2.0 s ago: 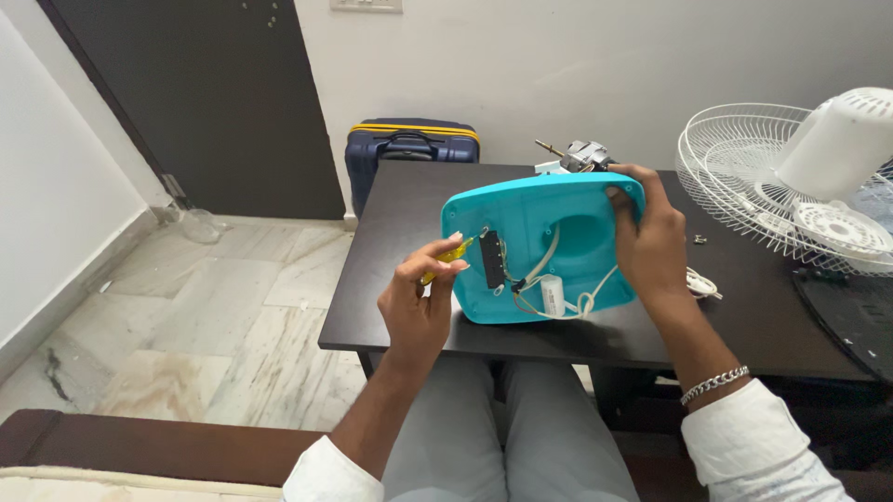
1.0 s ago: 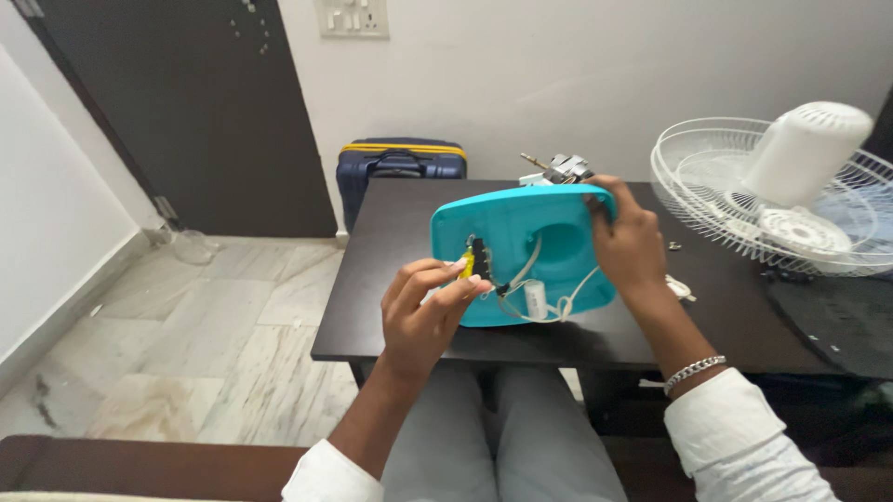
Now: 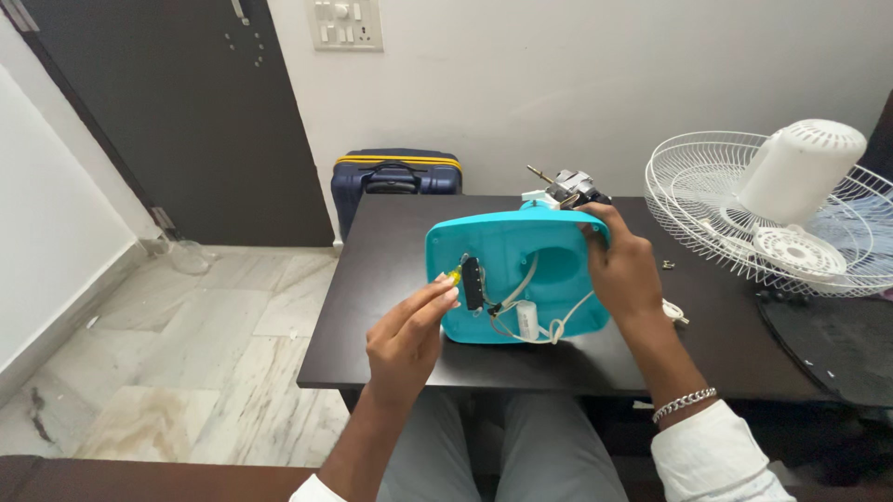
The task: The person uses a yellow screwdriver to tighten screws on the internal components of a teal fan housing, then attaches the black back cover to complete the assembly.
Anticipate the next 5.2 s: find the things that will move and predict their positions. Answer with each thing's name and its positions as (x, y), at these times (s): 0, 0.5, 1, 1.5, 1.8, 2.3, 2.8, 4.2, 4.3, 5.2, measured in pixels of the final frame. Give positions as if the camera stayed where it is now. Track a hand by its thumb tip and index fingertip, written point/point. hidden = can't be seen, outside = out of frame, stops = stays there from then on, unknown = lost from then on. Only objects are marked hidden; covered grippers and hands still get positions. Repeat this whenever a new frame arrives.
left hand: (446, 301)/(452, 292) (467, 296)/(457, 284) (466, 295)/(465, 290) (467, 296)/(461, 284) (458, 295)/(451, 282) (452, 297)/(461, 288) (473, 301)/(471, 291) (450, 289)/(457, 290) (457, 296)/(462, 293) (461, 299)/(464, 295)

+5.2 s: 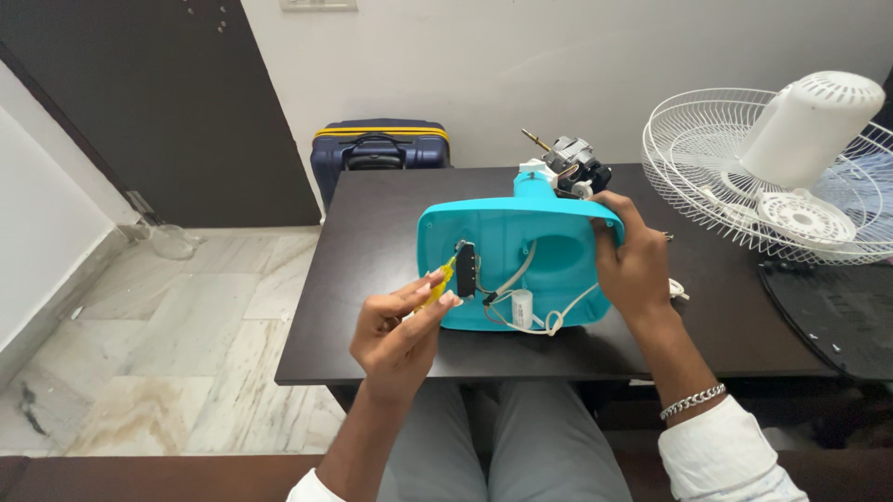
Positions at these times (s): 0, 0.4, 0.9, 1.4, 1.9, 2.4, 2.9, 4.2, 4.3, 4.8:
yellow screwdriver: (442, 279) (439, 275) (439, 279) (463, 287) (460, 286) (458, 277) (447, 288) (456, 280) stops
left hand: (449, 300)/(452, 298) (458, 300)/(439, 287) (461, 301)/(436, 297) (494, 311)/(478, 308) (487, 303)/(462, 314) (472, 299)/(466, 302) (476, 303)/(443, 308) (469, 293)/(449, 300) stops

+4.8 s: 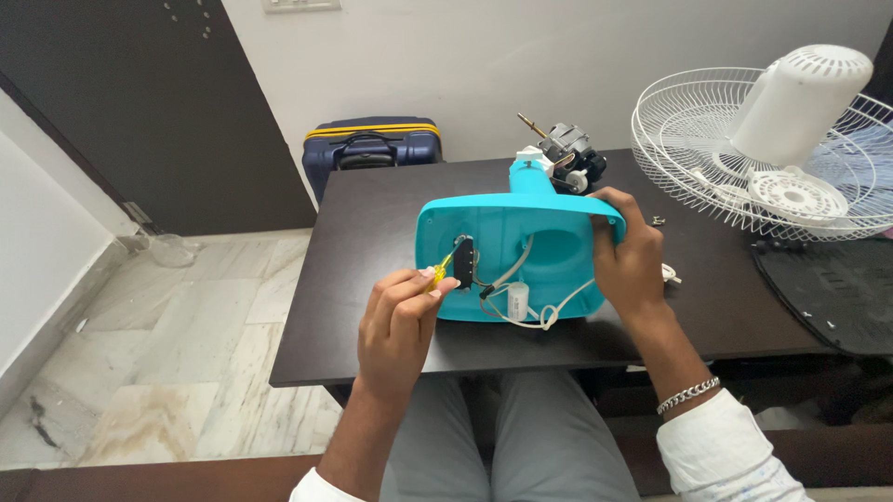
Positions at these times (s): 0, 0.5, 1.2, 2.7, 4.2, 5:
teal fan base housing with motor: (518, 258) (517, 258) (516, 257) (514, 267) (481, 243) (481, 243)
yellow screwdriver: (438, 273) (452, 279) (445, 275) (436, 296) (724, 253) (708, 285)
left hand: (455, 286)/(434, 296) (475, 287)/(453, 295) (461, 281)/(450, 274) (463, 311)/(423, 299) (641, 250)/(635, 230) (694, 320)/(685, 312)
right hand: (593, 210)/(594, 194) (594, 209)/(595, 192) (592, 210)/(590, 192) (576, 223)/(596, 184) (732, 272)/(741, 252) (805, 289)/(815, 279)

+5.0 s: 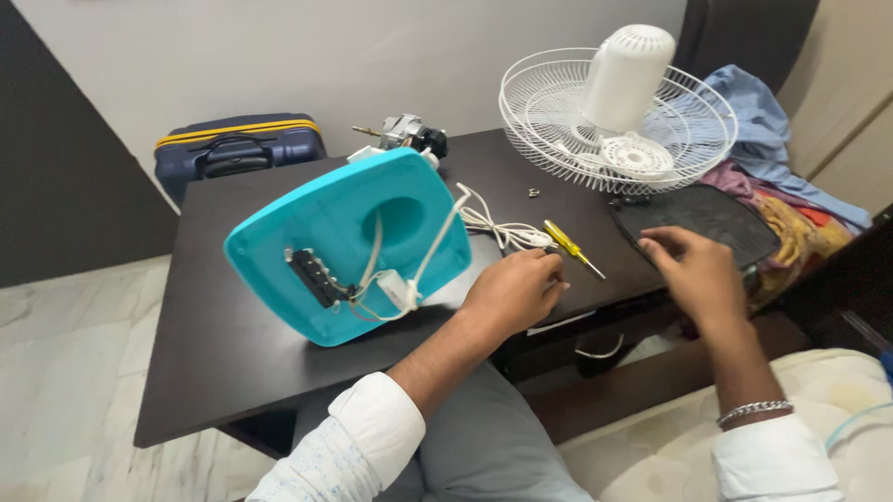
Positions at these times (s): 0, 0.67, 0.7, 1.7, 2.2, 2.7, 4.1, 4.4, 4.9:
teal fan base housing with motor: (349, 247) (349, 247) (349, 247) (349, 247) (349, 247) (361, 254) (388, 267) stops
small silver screw: (674, 266) (674, 266) (674, 266) (548, 283) (443, 296) (343, 325) (360, 339) (346, 386) (336, 356)
left hand: (561, 287)/(554, 281) (567, 285)/(559, 279) (566, 286)/(559, 280) (539, 313)/(536, 302) (415, 354)/(411, 340) (319, 326)/(256, 287) (339, 338)/(265, 262) stops
right hand: (643, 243)/(650, 234) (675, 264)/(680, 253) (676, 264)/(680, 253) (656, 228)/(665, 214) (468, 301)/(454, 284) (369, 329)/(357, 310) (378, 346)/(377, 330) (370, 391)/(365, 371) (350, 363)/(346, 344)

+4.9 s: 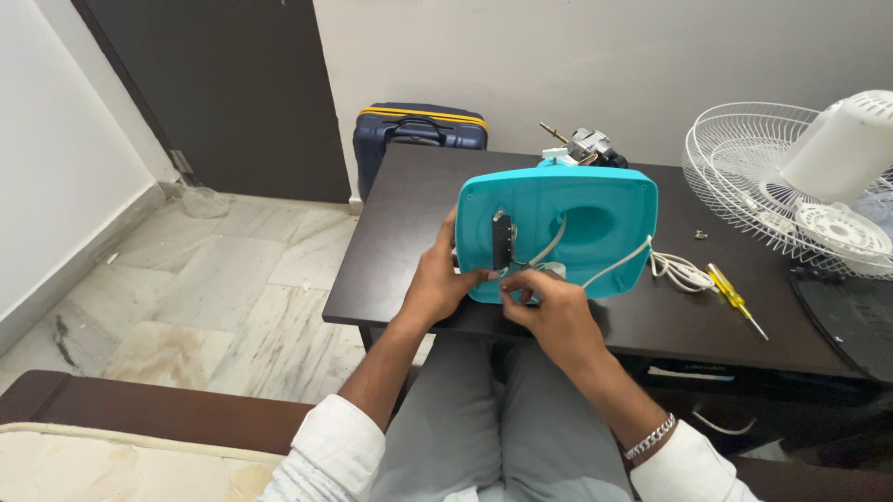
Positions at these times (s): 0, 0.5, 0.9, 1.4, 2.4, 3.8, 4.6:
right hand: (504, 301)/(506, 284) (507, 284)/(514, 277) stops

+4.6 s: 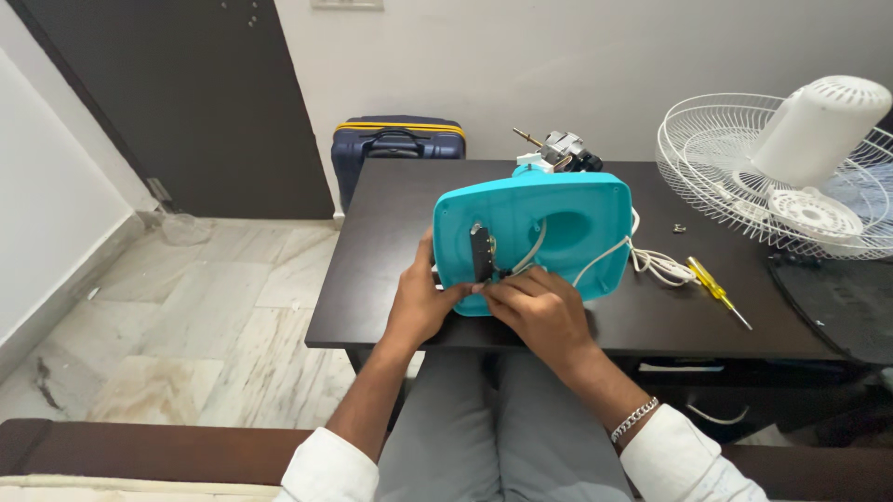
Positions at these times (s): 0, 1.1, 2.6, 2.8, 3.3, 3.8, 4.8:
small silver screw: (484, 287) (485, 288) (484, 288) (482, 288) (482, 285) (481, 278) (481, 269)
left hand: (479, 288)/(444, 223) (482, 292)/(445, 221) (479, 291)/(444, 221) (477, 291)/(444, 220) (476, 291)/(444, 227) (475, 281)/(442, 225) (468, 281)/(429, 211)
right hand: (487, 297)/(491, 290) (491, 296)/(495, 287) (488, 295)/(494, 292) (486, 293)/(495, 288) (484, 294)/(487, 286) (487, 290)/(485, 281) (487, 285)/(488, 271)

